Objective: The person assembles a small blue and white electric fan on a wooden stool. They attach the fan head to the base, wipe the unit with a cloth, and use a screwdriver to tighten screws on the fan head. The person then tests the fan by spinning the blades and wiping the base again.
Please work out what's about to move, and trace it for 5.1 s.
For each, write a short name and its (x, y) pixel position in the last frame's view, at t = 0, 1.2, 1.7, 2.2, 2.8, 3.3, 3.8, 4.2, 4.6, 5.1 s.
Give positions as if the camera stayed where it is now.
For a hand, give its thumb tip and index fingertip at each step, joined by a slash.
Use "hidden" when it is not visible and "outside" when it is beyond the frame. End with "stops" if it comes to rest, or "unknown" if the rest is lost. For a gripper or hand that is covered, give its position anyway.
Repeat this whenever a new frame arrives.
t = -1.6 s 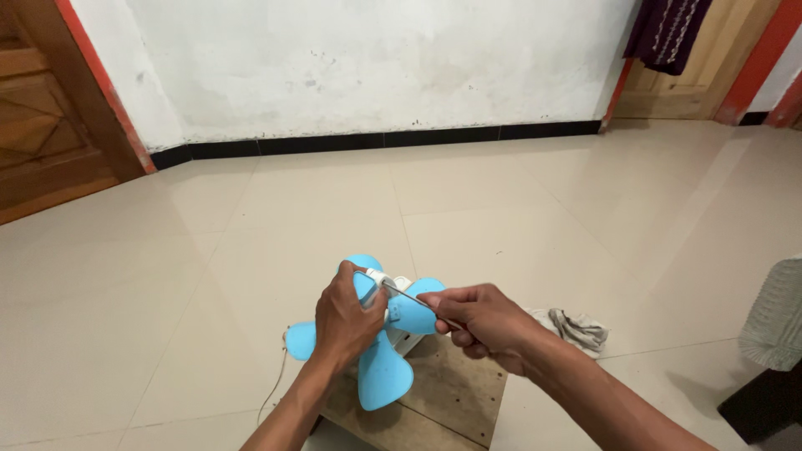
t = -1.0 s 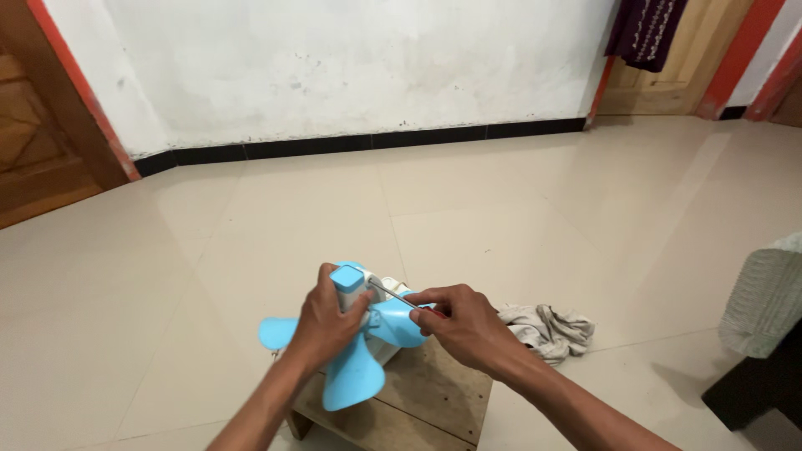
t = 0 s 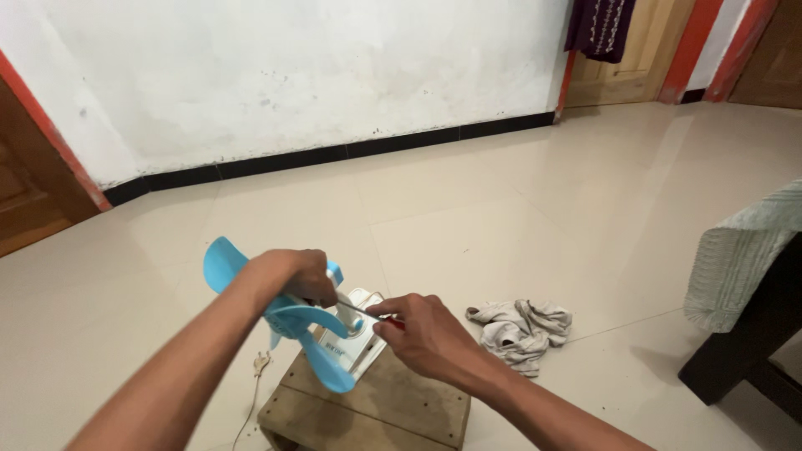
small blue and white electric fan: (316, 313) (304, 316) (268, 321) (282, 312) (281, 337) (287, 335) (296, 330) (310, 320) (317, 330) (335, 356)
red-handled screwdriver: (380, 318) (370, 260) (352, 261) (413, 305) (417, 331) (387, 301) (397, 284) (390, 262) (375, 241) (378, 288)
left hand: (326, 305)/(314, 306) (310, 289)/(324, 254) (376, 428)/(351, 376) (379, 352)/(329, 316) (367, 354)/(309, 339) (360, 358)/(309, 344) (359, 343)/(322, 347) (354, 331)/(304, 338) (355, 344)/(304, 344) (333, 425)/(295, 395)
right hand: (378, 327)/(372, 316) (346, 281)/(357, 258) (329, 280)/(337, 264) (405, 316)/(411, 316) (416, 339)/(420, 334) (375, 322)/(378, 307) (380, 288)/(389, 285) (386, 272)/(383, 260) (362, 240)/(367, 258) (353, 329)/(370, 302)

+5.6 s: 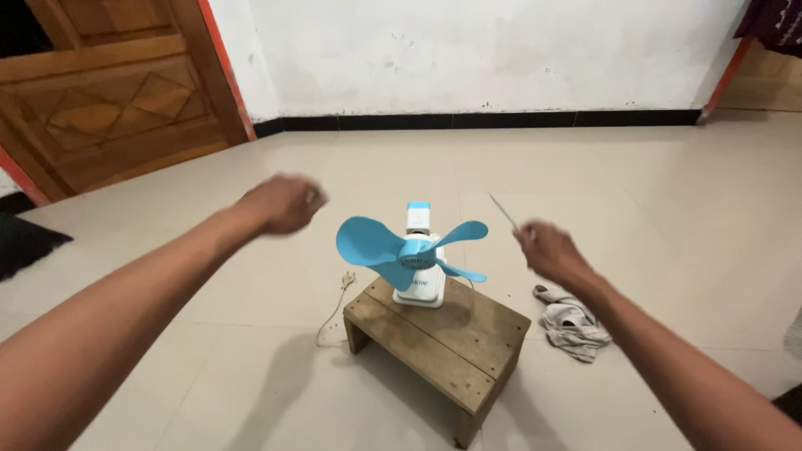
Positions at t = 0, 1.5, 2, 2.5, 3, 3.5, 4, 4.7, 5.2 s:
small blue and white electric fan: (417, 256) (404, 235) (399, 225) (396, 232) (388, 224) (397, 224) stops
red-handled screwdriver: (519, 231) hidden hidden (547, 333) (563, 361) (567, 279) (465, 247) (456, 247) (455, 247)
left hand: (316, 205)/(321, 205) (393, 204)/(407, 224) (346, 280)/(344, 279) (426, 257)/(401, 237) (387, 232)/(403, 229) (394, 232)/(402, 231) (398, 232)/(401, 234) (396, 231)/(402, 222) (395, 230)/(397, 219)
right hand: (518, 236)/(521, 248) (414, 226)/(431, 255) (405, 209)/(421, 240) (435, 248)/(442, 253) (574, 390)/(581, 367) (569, 289)/(572, 283) (471, 267)/(468, 252) (463, 270)/(459, 245) (469, 274)/(456, 242)

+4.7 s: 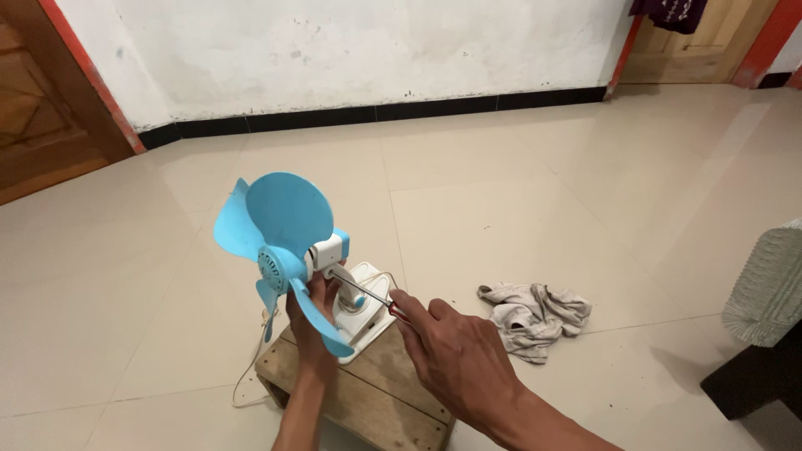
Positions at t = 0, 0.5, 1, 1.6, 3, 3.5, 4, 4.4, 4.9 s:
red-handled screwdriver: (391, 307) (391, 303) (392, 304) (384, 303) (471, 304) (510, 362) (508, 367) (506, 371) (503, 380)
left hand: (314, 272)/(322, 255) (313, 269)/(316, 251) (312, 271)/(314, 252) (310, 270)/(312, 252) (322, 275)/(340, 255) (351, 290)/(342, 281) unknown
right hand: (404, 327)/(396, 290) (413, 328)/(392, 287) (414, 324)/(380, 287) (399, 327)/(370, 284) (475, 319)/(479, 310) (505, 331)/(512, 315) (410, 301)/(399, 241) (425, 311)/(403, 253) (427, 339)/(405, 266)

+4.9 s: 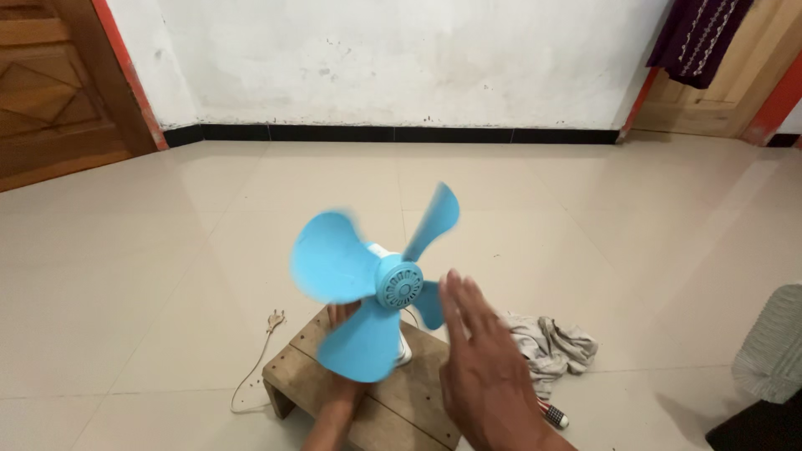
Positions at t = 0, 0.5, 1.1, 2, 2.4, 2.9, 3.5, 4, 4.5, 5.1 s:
right hand: (462, 358)/(445, 283) (471, 323)/(450, 267) (474, 311)/(450, 224) (467, 312)/(433, 228) (500, 316)/(451, 261) (515, 386)/(540, 399) (483, 307)/(470, 236) (467, 300)/(456, 253) (453, 275)/(451, 265) (464, 307)/(453, 246)

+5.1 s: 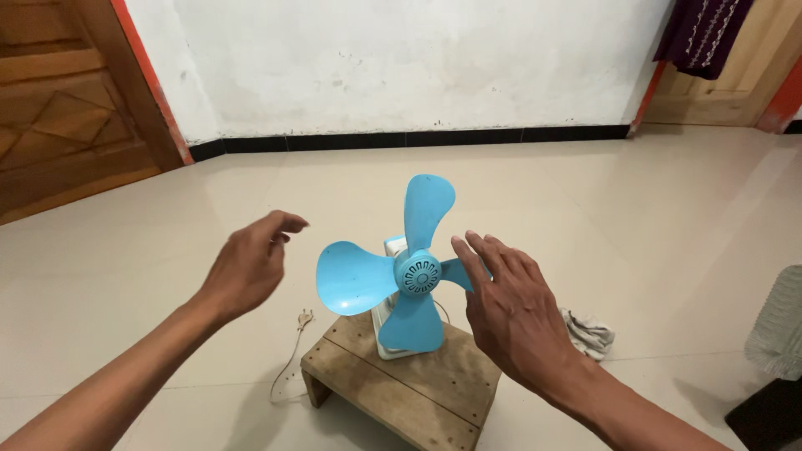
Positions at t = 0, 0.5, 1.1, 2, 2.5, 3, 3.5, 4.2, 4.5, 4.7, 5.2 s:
small blue and white electric fan: (412, 277) (415, 284) (415, 291) (410, 287) (411, 286) (408, 285) (406, 296) (397, 295) stops
left hand: (283, 236)/(301, 224) (389, 254)/(403, 237) (391, 287)/(409, 252) (387, 293)/(401, 260) (395, 294)/(408, 258) (381, 312)/(376, 293) (385, 305)/(381, 293) (276, 318)/(280, 305) (271, 301)/(279, 279) (271, 303)/(280, 280) (349, 411)/(362, 375)
right hand: (475, 294)/(461, 241) (468, 313)/(449, 259) (471, 264)/(461, 246) (483, 281)/(454, 236) (472, 337)/(446, 334) (471, 277)/(443, 228) (458, 292)/(450, 261) (493, 332)/(470, 274) (481, 354)/(468, 342) (487, 304)/(462, 250) (483, 314)/(453, 250)

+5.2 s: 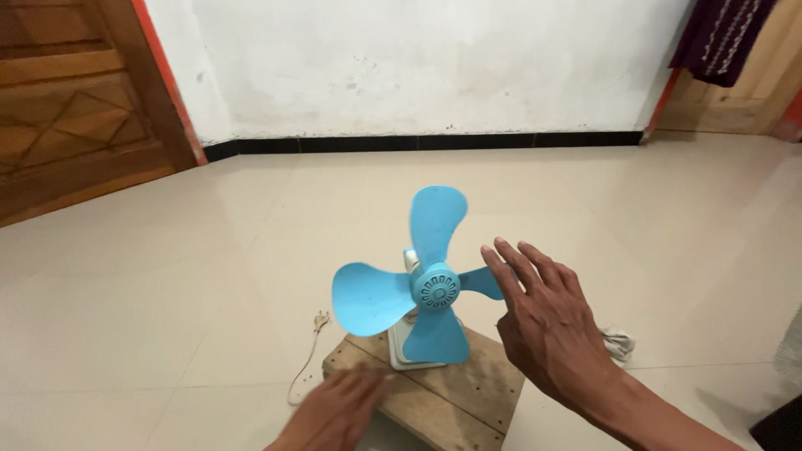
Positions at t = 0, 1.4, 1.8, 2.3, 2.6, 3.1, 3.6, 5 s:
left hand: (369, 406)/(383, 371) (388, 416)/(415, 363) (387, 414)/(416, 363) (386, 417)/(418, 361) (386, 420)/(415, 361) (385, 421)/(417, 359) (387, 420)/(419, 360) (402, 397)/(420, 362)
right hand: (519, 315)/(492, 249) (502, 301)/(483, 235) (513, 326)/(496, 263) (541, 327)/(527, 274) (511, 318)/(487, 240) (513, 309)/(504, 280) (537, 313)/(542, 297) (563, 357)/(576, 375)

